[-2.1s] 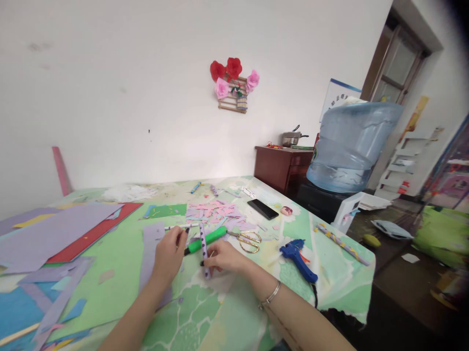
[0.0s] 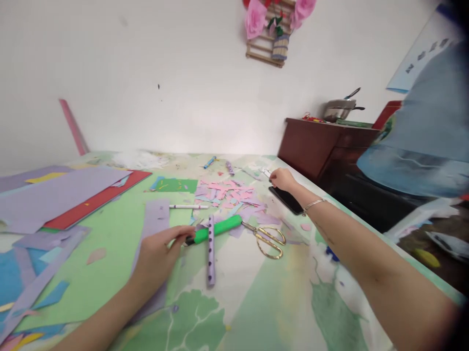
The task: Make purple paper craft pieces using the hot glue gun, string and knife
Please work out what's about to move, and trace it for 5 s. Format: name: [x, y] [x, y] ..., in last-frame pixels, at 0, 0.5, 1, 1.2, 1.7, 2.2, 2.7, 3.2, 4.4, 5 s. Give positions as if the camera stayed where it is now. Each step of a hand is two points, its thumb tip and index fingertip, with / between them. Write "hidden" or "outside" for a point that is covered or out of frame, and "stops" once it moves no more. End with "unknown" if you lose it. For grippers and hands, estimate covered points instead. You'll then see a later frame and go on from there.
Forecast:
purple paper tube with black dots: [211, 251] [208, 238] [204, 226] [205, 220] [202, 225] [202, 225] [207, 225] [209, 226] [180, 224] [180, 224]
short purple paper strip: hidden hidden hidden hidden [247, 200] [232, 264] [229, 264] [228, 264] [222, 273] hidden
right hand: [270, 181]/[271, 182] [258, 176]/[261, 174] [256, 172]/[258, 172] [257, 166]/[258, 166] [263, 200]/[258, 194] [249, 255]/[244, 252] [248, 258]/[242, 256] [248, 257]/[242, 256] [240, 290]/[224, 270] [245, 302]/[224, 260]

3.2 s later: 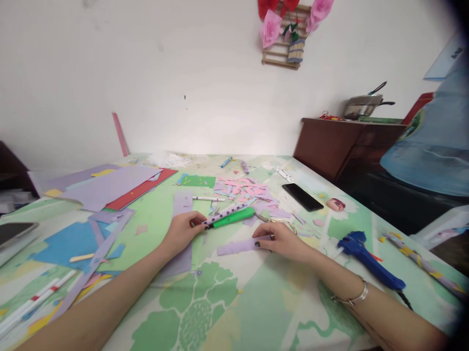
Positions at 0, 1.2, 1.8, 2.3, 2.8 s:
purple paper tube with black dots: [226, 214] [203, 210] stops
left hand: [207, 224]/[207, 223] [230, 263]/[237, 263] [226, 259]/[230, 260] [226, 254]/[229, 256] [208, 228]/[212, 234]
right hand: [260, 243]/[255, 241] [251, 262]/[238, 246] [255, 267]/[238, 236] [261, 259]/[244, 231] [257, 239]/[259, 243]

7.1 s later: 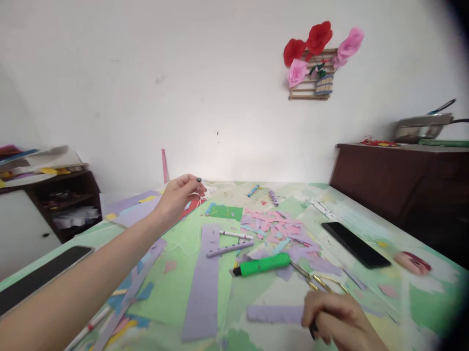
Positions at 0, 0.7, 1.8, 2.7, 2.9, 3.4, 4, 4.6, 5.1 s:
gold-handled scissors: [315, 279] [315, 279] [321, 290] [330, 297] [305, 314] [280, 319] [282, 325] [281, 317] [281, 318]
long white string: [192, 208] [201, 242] [185, 249] [183, 250] [185, 250] [183, 253] [188, 253] stops
left hand: [201, 180]/[200, 185] [223, 253]/[222, 248] [226, 284]/[241, 255] [232, 288]/[242, 256] [237, 301]/[250, 266] [235, 300]/[248, 271] [242, 319]/[258, 298] [244, 308]/[248, 299] [245, 306]/[249, 299]
right hand: [315, 324]/[307, 333] [325, 312]/[309, 303] [329, 298]/[324, 278] [310, 284]/[311, 293] [283, 312]/[286, 316] [265, 328]/[270, 331] [265, 327]/[263, 328] [267, 307]/[269, 325] [268, 302]/[268, 325]

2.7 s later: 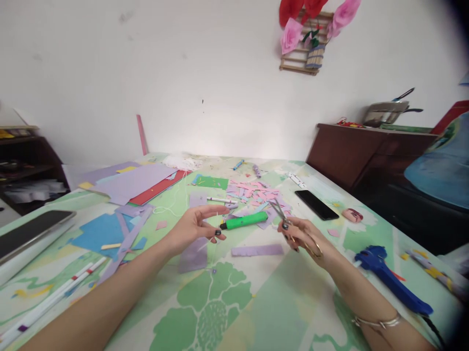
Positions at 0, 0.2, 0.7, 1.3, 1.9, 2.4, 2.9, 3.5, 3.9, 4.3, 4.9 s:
gold-handled scissors: [293, 230] [275, 240] [257, 245] [258, 246] [257, 242] [258, 242] stops
left hand: [220, 233]/[228, 211] [225, 240]/[235, 217] [223, 239]/[234, 221] [228, 251]/[241, 238] [230, 245]/[233, 240] [231, 243]/[233, 241] [231, 239]/[233, 241] stops
right hand: [281, 226]/[280, 234] [259, 243]/[261, 248] [246, 253]/[249, 258] [246, 252]/[244, 256] [247, 240]/[248, 253] [249, 237]/[248, 252] stops

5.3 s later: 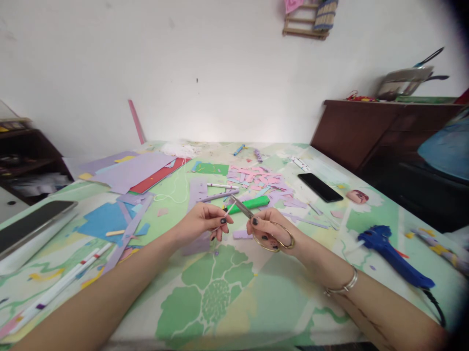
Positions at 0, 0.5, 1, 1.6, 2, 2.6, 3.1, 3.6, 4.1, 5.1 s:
gold-handled scissors: [261, 224] [276, 209] [292, 210] [312, 216] [327, 219] [327, 219] [327, 219] [327, 219] [327, 219] [315, 191]
short white string piece: hidden hidden [198, 199] [205, 191] [248, 211] [262, 188] [258, 187] [259, 185] [256, 186] [260, 176]
left hand: [230, 221]/[232, 224] [226, 212]/[228, 213] [205, 196]/[199, 176] [215, 197]/[211, 198] [245, 217]/[243, 223] [257, 179]/[256, 181] [261, 171]/[254, 176] [262, 169]/[252, 173] [260, 167]/[252, 172] [267, 176]/[259, 168]
right hand: [251, 219]/[251, 234] [266, 198]/[265, 212] [283, 215]/[293, 215] [313, 217]/[313, 211] [262, 215]/[251, 210] [278, 207]/[272, 214] [270, 212]/[267, 219] [266, 217]/[262, 222] [278, 216]/[271, 213] [307, 198]/[308, 200]

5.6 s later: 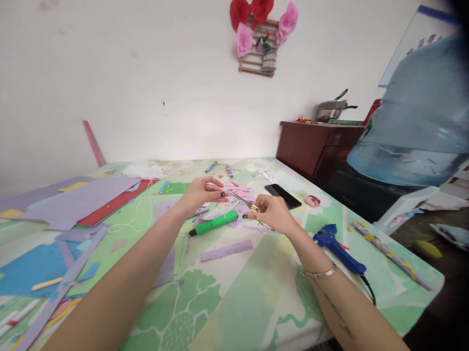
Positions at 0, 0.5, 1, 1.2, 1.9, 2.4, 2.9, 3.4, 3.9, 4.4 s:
gold-handled scissors: [253, 209] [251, 209] [251, 209] [251, 209] [266, 224] stops
short white string piece: [224, 195] [227, 198] [227, 198] [226, 198] [231, 209] [197, 232] [178, 281] [177, 286] stops
short white string piece: hidden hidden hidden hidden [243, 202] [242, 233] [245, 229] [248, 215] hidden hidden
left hand: [230, 196]/[223, 188] [231, 198]/[228, 190] [231, 199]/[228, 191] [229, 200]/[227, 191] [234, 197]/[231, 189] [208, 228]/[210, 223] [175, 280]/[184, 275] [171, 280]/[179, 282] [169, 280]/[176, 285] [170, 281]/[173, 284]
right hand: [245, 213]/[259, 212] [244, 216]/[258, 214] [244, 215]/[258, 215] [244, 212]/[260, 215] [248, 205]/[244, 204] [237, 227]/[238, 233] [244, 220]/[241, 221] [248, 216]/[242, 213] [243, 240]/[238, 239] [243, 244]/[238, 245]

